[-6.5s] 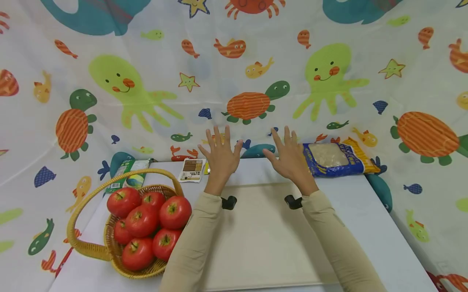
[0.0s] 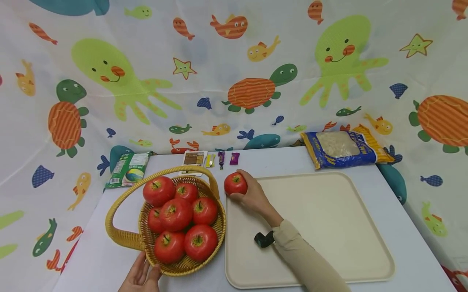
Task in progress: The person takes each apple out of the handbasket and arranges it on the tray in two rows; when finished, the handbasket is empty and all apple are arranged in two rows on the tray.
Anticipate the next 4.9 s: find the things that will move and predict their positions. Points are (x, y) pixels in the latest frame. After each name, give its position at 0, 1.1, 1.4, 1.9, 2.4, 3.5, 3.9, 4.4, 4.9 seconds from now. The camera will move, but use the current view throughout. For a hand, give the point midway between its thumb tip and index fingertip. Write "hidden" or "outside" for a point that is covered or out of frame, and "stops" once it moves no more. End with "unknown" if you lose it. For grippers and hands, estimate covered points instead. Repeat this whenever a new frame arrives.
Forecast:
red apple: (176, 214) (176, 214) (176, 214) (174, 216) (184, 205) (224, 209) (264, 177) (265, 182) (266, 182)
right hand: (229, 183) (181, 209) (165, 214) (165, 217) (173, 206) (214, 209) (257, 177) (259, 181) (261, 180)

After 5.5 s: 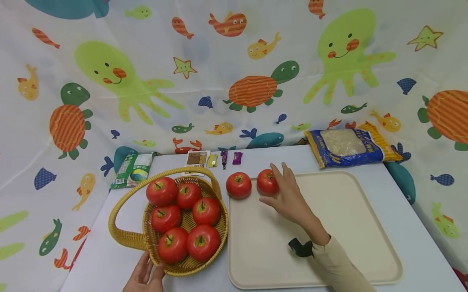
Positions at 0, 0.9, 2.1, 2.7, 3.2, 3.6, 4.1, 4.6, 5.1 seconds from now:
red apple: (162, 191) (162, 191) (161, 191) (156, 193) (174, 202) (203, 210) (276, 182) (301, 175) (300, 179)
right hand: (261, 183) (159, 190) (153, 195) (147, 195) (162, 203) (194, 211) (268, 181) (295, 172) (295, 175)

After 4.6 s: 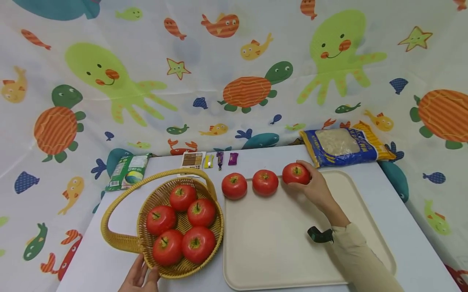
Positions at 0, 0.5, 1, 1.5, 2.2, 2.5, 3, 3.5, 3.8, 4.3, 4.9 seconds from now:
red apple: (198, 244) (198, 244) (198, 244) (198, 244) (198, 244) (195, 245) (194, 246) (192, 245) (192, 238) (196, 229) (224, 221)
right hand: (290, 172) (290, 175) (291, 175) (259, 188) (186, 243) (186, 249) (184, 249) (180, 248) (180, 241) (183, 231) (213, 220)

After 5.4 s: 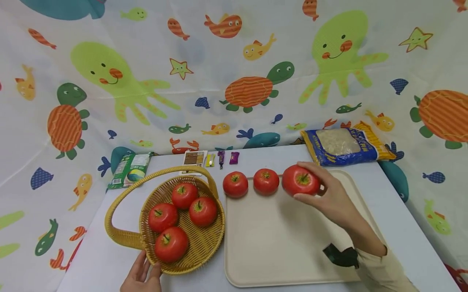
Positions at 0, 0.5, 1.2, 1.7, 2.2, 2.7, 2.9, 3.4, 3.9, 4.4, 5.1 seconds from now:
red apple: (301, 182) (334, 171) (332, 176) stops
red apple: (203, 211) (203, 211) (203, 211) (203, 211) (203, 211) (203, 211) (203, 211) (197, 212) (195, 221) (193, 223) (193, 218)
right hand: (292, 179) (328, 163) (327, 168) (329, 167) (329, 165) (241, 197) (205, 226) (188, 216) (189, 221) (186, 221) (185, 218)

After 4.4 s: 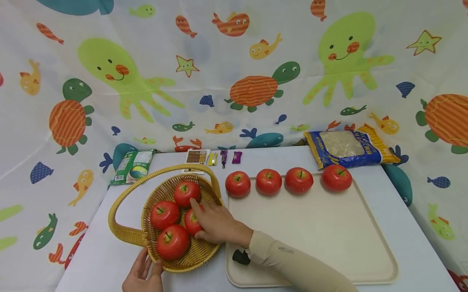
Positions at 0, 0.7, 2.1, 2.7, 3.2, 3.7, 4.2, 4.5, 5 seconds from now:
red apple: (195, 221) (196, 217) (232, 208) (252, 207) (243, 218) stops
right hand: (188, 220) (187, 216) (221, 210) (242, 208) (233, 219) (231, 218) (235, 210) (215, 211) (165, 221)

